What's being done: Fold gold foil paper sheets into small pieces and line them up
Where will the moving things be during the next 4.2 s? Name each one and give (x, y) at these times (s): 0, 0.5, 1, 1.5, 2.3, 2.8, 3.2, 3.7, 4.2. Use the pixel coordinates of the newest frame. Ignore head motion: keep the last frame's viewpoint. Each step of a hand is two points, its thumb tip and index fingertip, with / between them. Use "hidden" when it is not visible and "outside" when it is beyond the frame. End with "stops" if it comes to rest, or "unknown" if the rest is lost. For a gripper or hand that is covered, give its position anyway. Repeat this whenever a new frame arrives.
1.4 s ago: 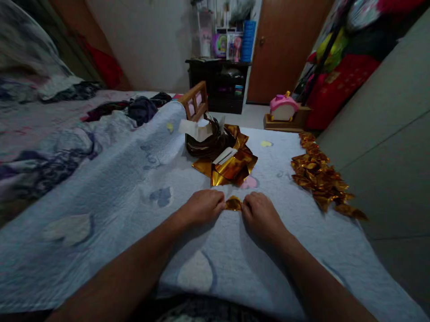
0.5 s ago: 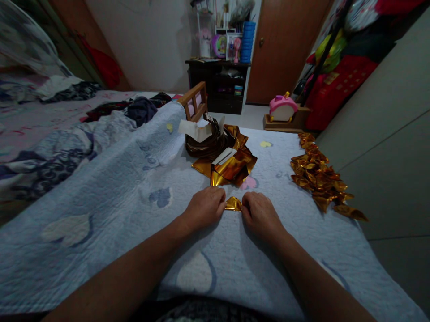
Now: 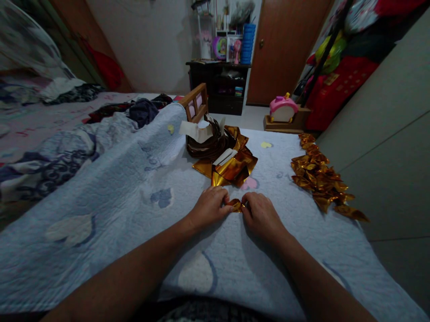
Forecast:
small folded gold foil piece: (235, 205) (240, 201) (241, 201) (243, 200) (242, 203) (238, 208) (235, 214) (234, 208) (235, 209)
left hand: (231, 206)/(227, 205) (237, 206)/(236, 209) (239, 206)/(234, 212) (239, 208)/(234, 217) (241, 206)/(238, 206) (242, 203)/(237, 209) (244, 204)/(235, 214) (238, 197)/(229, 207) (242, 194)/(231, 208)
right hand: (245, 206)/(242, 206) (243, 206)/(246, 212) (241, 205)/(245, 212) (239, 206)/(240, 209) (248, 206)/(252, 213) (241, 206)/(244, 213) (237, 210)/(240, 216) (242, 210)/(252, 220) (237, 206)/(242, 209)

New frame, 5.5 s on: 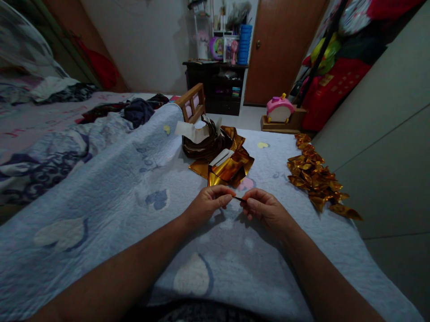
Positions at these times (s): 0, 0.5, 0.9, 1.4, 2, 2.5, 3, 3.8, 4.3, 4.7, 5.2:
left hand: (235, 197)/(236, 197) (234, 203)/(234, 195) (234, 202)/(236, 192) (234, 201)/(236, 188) (236, 204)/(233, 194) (233, 201)/(230, 199) (231, 199)/(230, 200) (231, 203)/(229, 203) stops
right hand: (246, 201)/(244, 201) (243, 207)/(240, 196) (243, 206)/(242, 198) (242, 207)/(241, 200) (244, 206)/(242, 198) (246, 209)/(243, 204) stops

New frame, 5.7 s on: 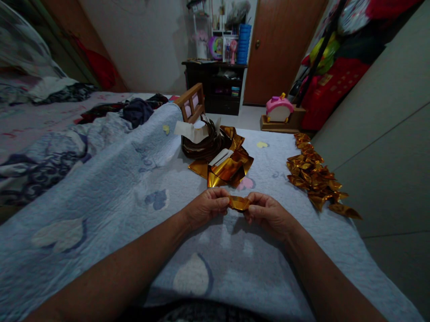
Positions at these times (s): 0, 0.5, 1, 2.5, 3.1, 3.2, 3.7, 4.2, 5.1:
small folded gold foil piece: (239, 204) (238, 205) (239, 203) (288, 168) (329, 186) (327, 187) (305, 199) stops
left hand: (231, 202)/(229, 202) (231, 203)/(229, 202) (233, 205)/(229, 203) (222, 192)/(226, 188) (222, 194)/(227, 191) (222, 194)/(227, 191) (221, 193)/(226, 190) (219, 189)/(223, 183) (225, 186)/(229, 180)
right hand: (249, 210)/(247, 206) (247, 208)/(247, 203) (245, 208)/(245, 195) (294, 170)/(293, 172) (337, 168)/(342, 178) (336, 171)/(344, 178) (279, 179)/(277, 180) (283, 183)/(280, 185) (260, 187)/(256, 188)

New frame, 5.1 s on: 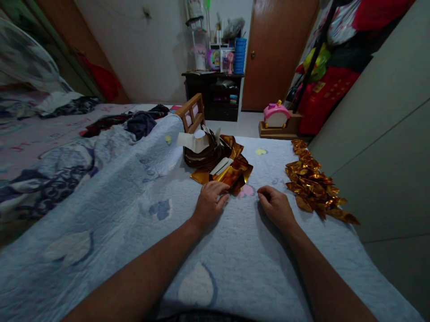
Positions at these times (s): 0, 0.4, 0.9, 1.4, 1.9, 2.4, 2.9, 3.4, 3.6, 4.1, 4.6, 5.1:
gold foil sheet with white back: (230, 177) (230, 178) (230, 178) (231, 176) (230, 175) (230, 183) (228, 182) (249, 216) (252, 214) (252, 213) (248, 213) (244, 222)
left hand: (226, 195)/(230, 188) (228, 196)/(231, 185) (230, 189)/(232, 188) (226, 185)/(227, 186) (224, 187)/(226, 185) (224, 197)/(229, 194) (222, 193)/(222, 195) (242, 228)/(241, 229) (235, 214)/(240, 216) (239, 216)/(239, 190) (235, 217)/(240, 197) (233, 230)/(240, 231)
right hand: (260, 194)/(256, 195) (259, 196)/(255, 196) (258, 197)/(255, 197) (258, 199)/(254, 197) (257, 200)/(255, 189) (252, 201)/(252, 187) (242, 219)/(235, 203) (261, 200)/(255, 186) (256, 207)/(257, 201) (258, 204)/(255, 201) (254, 216)/(249, 208) (254, 232)/(247, 228)

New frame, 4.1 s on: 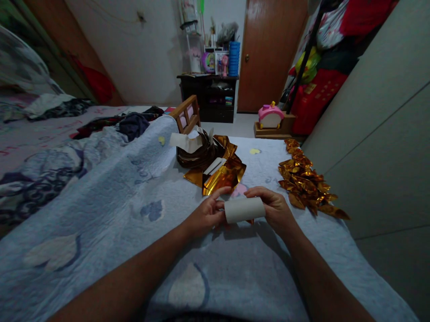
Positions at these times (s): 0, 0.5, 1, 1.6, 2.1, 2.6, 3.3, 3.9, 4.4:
gold foil sheet with white back: (244, 210) (240, 211) (237, 220) (237, 224) (236, 218) stops
left hand: (231, 215)/(232, 189) (228, 216)/(233, 196) (226, 229)/(233, 230) (229, 215)/(226, 221) (226, 208)/(226, 208) (225, 208)/(224, 204) (223, 209)/(225, 209) (224, 208)/(225, 207) (227, 208)/(230, 204)
right hand: (250, 201)/(247, 199) (246, 214)/(241, 206) (247, 230)/(240, 226) (244, 224)/(248, 230) (247, 213)/(246, 215) (245, 209)/(244, 213) (245, 209)/(244, 211) (246, 209)/(244, 207) (242, 208)/(242, 209)

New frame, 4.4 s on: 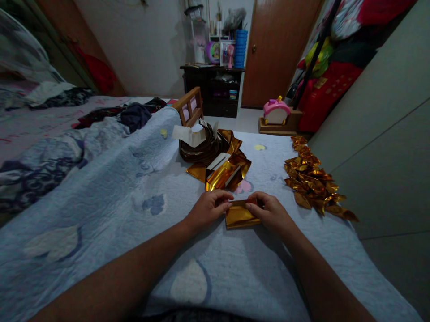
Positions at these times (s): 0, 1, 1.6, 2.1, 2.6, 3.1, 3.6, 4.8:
gold foil sheet with white back: (242, 215) (242, 212) (242, 212) (241, 212) (242, 212) (242, 213) (241, 212) (233, 211)
left hand: (231, 205)/(234, 201) (233, 203)/(229, 211) (234, 204)/(231, 210) (233, 202)/(231, 208) (233, 203)/(231, 208) (231, 201)/(230, 208) (231, 200)/(228, 208) (225, 200)/(227, 200)
right hand: (246, 205)/(246, 207) (245, 203)/(246, 207) (244, 205)/(247, 207) (245, 201)/(248, 207) (246, 201)/(248, 207) (246, 201)/(248, 208) (245, 201)/(249, 207) (246, 201)/(245, 198)

